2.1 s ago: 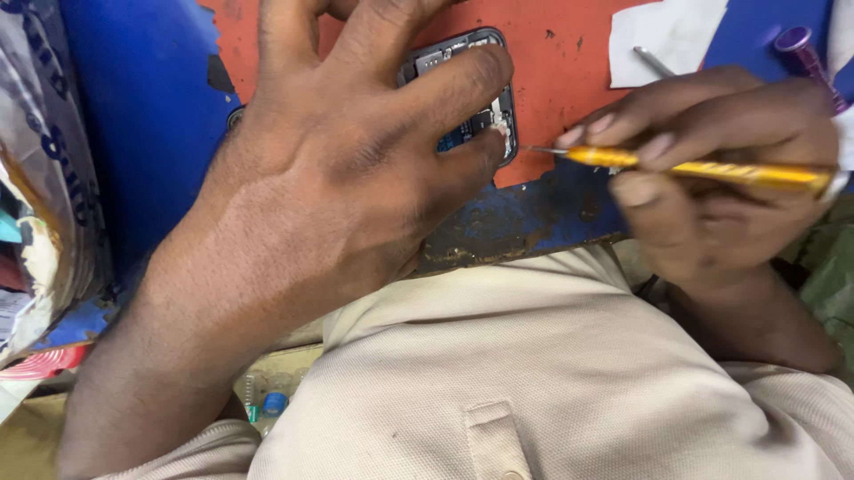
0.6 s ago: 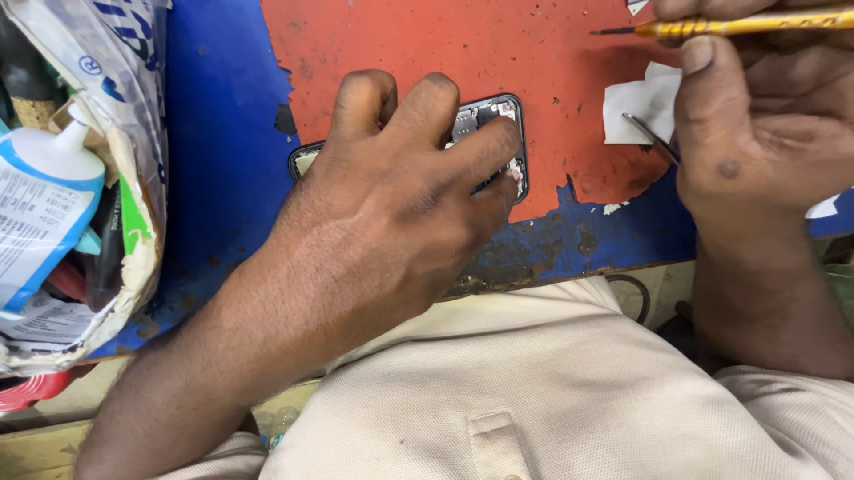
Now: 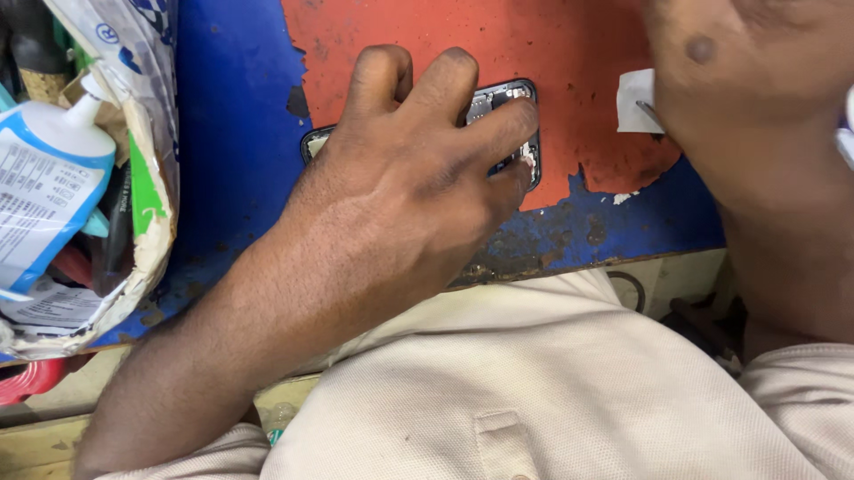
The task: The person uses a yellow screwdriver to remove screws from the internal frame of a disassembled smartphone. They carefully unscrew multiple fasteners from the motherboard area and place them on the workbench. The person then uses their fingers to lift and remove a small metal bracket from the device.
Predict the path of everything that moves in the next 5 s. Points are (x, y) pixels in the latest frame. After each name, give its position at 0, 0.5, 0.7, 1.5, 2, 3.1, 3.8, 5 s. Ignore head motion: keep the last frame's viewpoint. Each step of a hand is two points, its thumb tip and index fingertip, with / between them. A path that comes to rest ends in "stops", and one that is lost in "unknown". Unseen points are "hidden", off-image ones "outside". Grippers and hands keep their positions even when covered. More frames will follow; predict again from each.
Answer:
yellow precision screwdriver: hidden hidden hidden hidden (711, 51) (675, 173) (676, 181) (648, 167)
left hand: (487, 193)/(505, 167) (486, 200)/(497, 167) (488, 195)/(499, 164) (485, 195)/(489, 177) (497, 207)/(504, 187) (523, 181)/(503, 160) (527, 187)/(507, 156) (473, 211)/(505, 177)
right hand: (702, 1)/outside outside outside outside (727, 74)/(747, 50) (623, 168)/(650, 152) (617, 175)/(661, 150) (613, 156)/(688, 130)

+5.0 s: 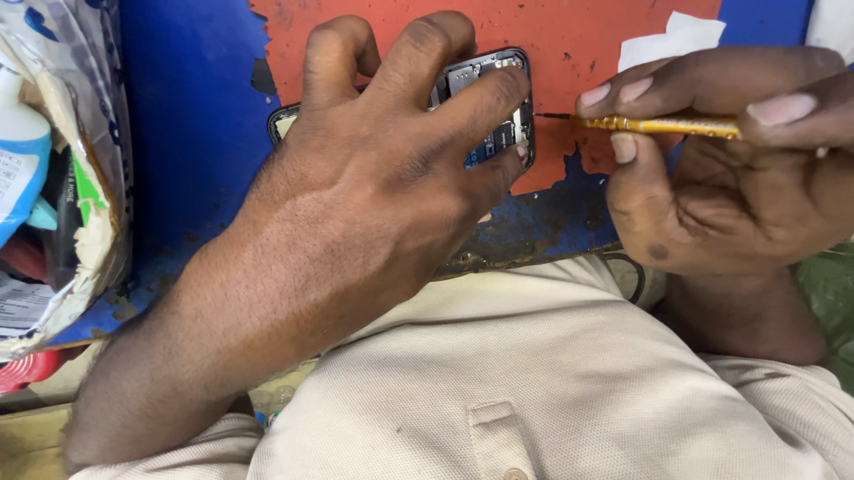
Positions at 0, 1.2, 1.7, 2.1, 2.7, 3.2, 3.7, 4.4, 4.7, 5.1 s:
yellow precision screwdriver: (681, 127) (589, 146) (577, 152) (636, 144) (645, 146) (682, 138) (642, 159) (715, 149) (712, 168) (706, 163)
left hand: (475, 182)/(512, 141) (478, 179)/(493, 141) (472, 178)/(488, 148) (473, 178)/(480, 146) (468, 175)/(483, 148) (466, 184)/(491, 145) (467, 188)/(492, 151) (471, 157)/(474, 133) (463, 161)/(472, 136) (470, 167)/(469, 152)
right hand: (637, 115)/(736, 79) (590, 164)/(624, 160) (579, 158)/(606, 155) (584, 154)/(607, 141) (574, 142)/(621, 125) (618, 137)/(711, 102) (588, 161)/(624, 144) (660, 130)/(691, 132) (643, 153)/(668, 162) (639, 152)/(656, 138)

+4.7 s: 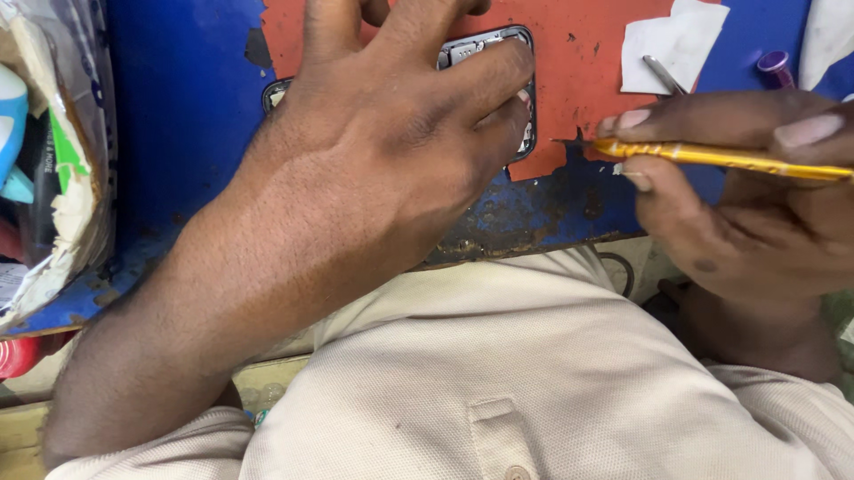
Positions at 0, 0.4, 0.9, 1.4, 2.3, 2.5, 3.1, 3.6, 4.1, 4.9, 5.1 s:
yellow precision screwdriver: (714, 156) (709, 147) (739, 108) (732, 86) (742, 45) (741, 51) (658, 155) (582, 208) (576, 199) (564, 183) (577, 186)
left hand: (464, 142)/(473, 118) (471, 148)/(470, 134) (480, 149)/(476, 134) (471, 160)/(465, 150) (470, 174)/(451, 161) (465, 171)/(450, 159) (456, 169)/(447, 155) (449, 165)/(441, 153) (441, 138)/(430, 132) (449, 153)/(437, 146) (447, 151)/(435, 144)
right hand: (645, 140)/(669, 149) (642, 137)/(660, 122) (677, 101)/(681, 103) (685, 73)/(691, 75) (671, 54)/(686, 49) (686, 55)/(703, 48) (594, 144)/(677, 114) (544, 230)/(557, 242) (539, 214)/(540, 212) (554, 197)/(568, 193) (552, 196)/(571, 197)

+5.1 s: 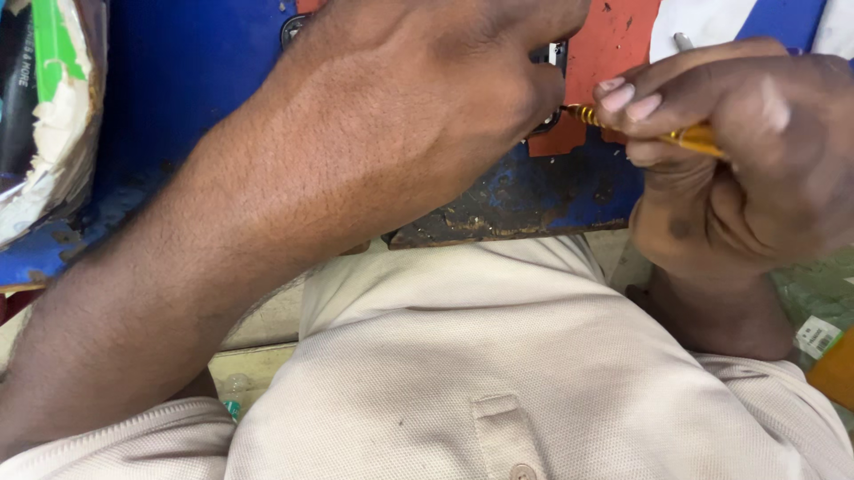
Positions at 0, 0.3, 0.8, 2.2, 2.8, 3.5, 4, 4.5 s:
yellow precision screwdriver: (667, 133) (666, 139) (663, 127) (698, 132) (814, 120) (580, 184) (579, 203) (576, 221)
left hand: (512, 101)/(498, 93) (506, 99)/(496, 94) (513, 100)/(498, 92) (500, 99)/(499, 93) (514, 105)/(517, 98) (526, 122)/(524, 96) (521, 112)/(500, 96) (527, 122)/(505, 106)
right hand: (623, 152)/(678, 134) (618, 148)/(688, 133) (593, 148)/(681, 125) (655, 108)/(702, 105) (696, 131)/(712, 97) (549, 136)/(559, 112) (548, 136)/(555, 114) (566, 148)/(577, 152)

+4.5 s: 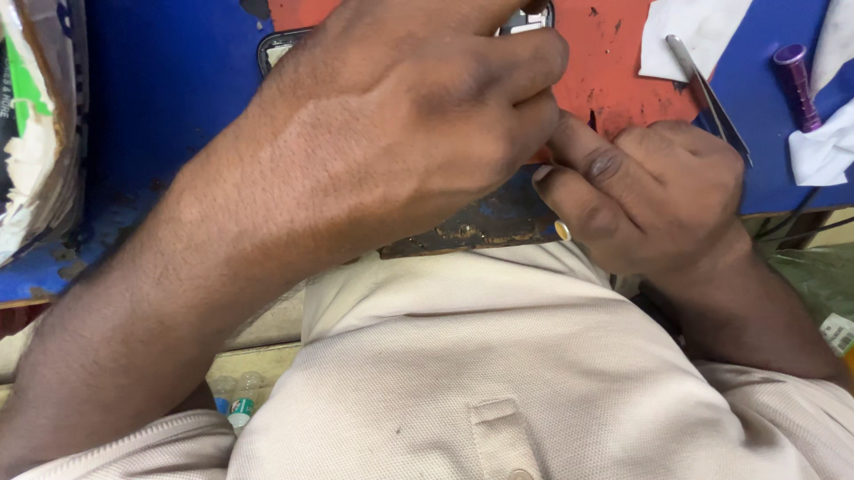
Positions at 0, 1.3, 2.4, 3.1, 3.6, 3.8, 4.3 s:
yellow precision screwdriver: (562, 231) (786, 104) (662, 151) (651, 144) (640, 138) (635, 135) hidden
left hand: (504, 136)/(481, 121) (485, 172)/(519, 125) (495, 166)/(527, 120) (491, 167)/(513, 136) (493, 156)/(509, 128) (485, 157)/(497, 130) (486, 142)/(533, 87)
right hand: (551, 155)/(561, 161) (738, 108)/(749, 76) (626, 161)/(669, 120) (568, 181)/(561, 160) (564, 154)/(578, 125) (560, 163)/(550, 109) (511, 177)/(554, 160)

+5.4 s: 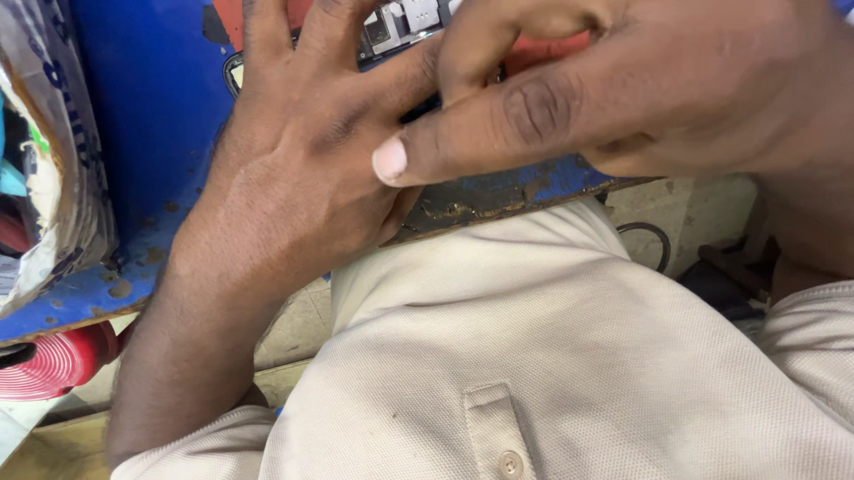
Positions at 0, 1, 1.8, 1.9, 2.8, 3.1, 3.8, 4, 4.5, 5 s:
yellow precision screwdriver: hidden hidden hidden hidden (500, 85) (505, 95) (493, 87) (495, 88) (500, 89) outside
left hand: (443, 151)/(460, 80) (445, 145)/(464, 83) (443, 144)/(470, 82) (443, 142)/(471, 89) (441, 145)/(469, 100) (442, 145)/(468, 105) (431, 148)/(458, 107) (435, 146)/(459, 107) (438, 149)/(462, 113) (440, 151)/(463, 116)
right hand: (477, 149)/(393, 149) (483, 116)/(409, 127) (477, 150)/(412, 140) (483, 151)/(422, 140) (542, 164)/(495, 115) (539, 157)/(482, 106) (543, 154)/(493, 105) (540, 156)/(490, 107) (541, 153)/(491, 103) (645, 78)/outside

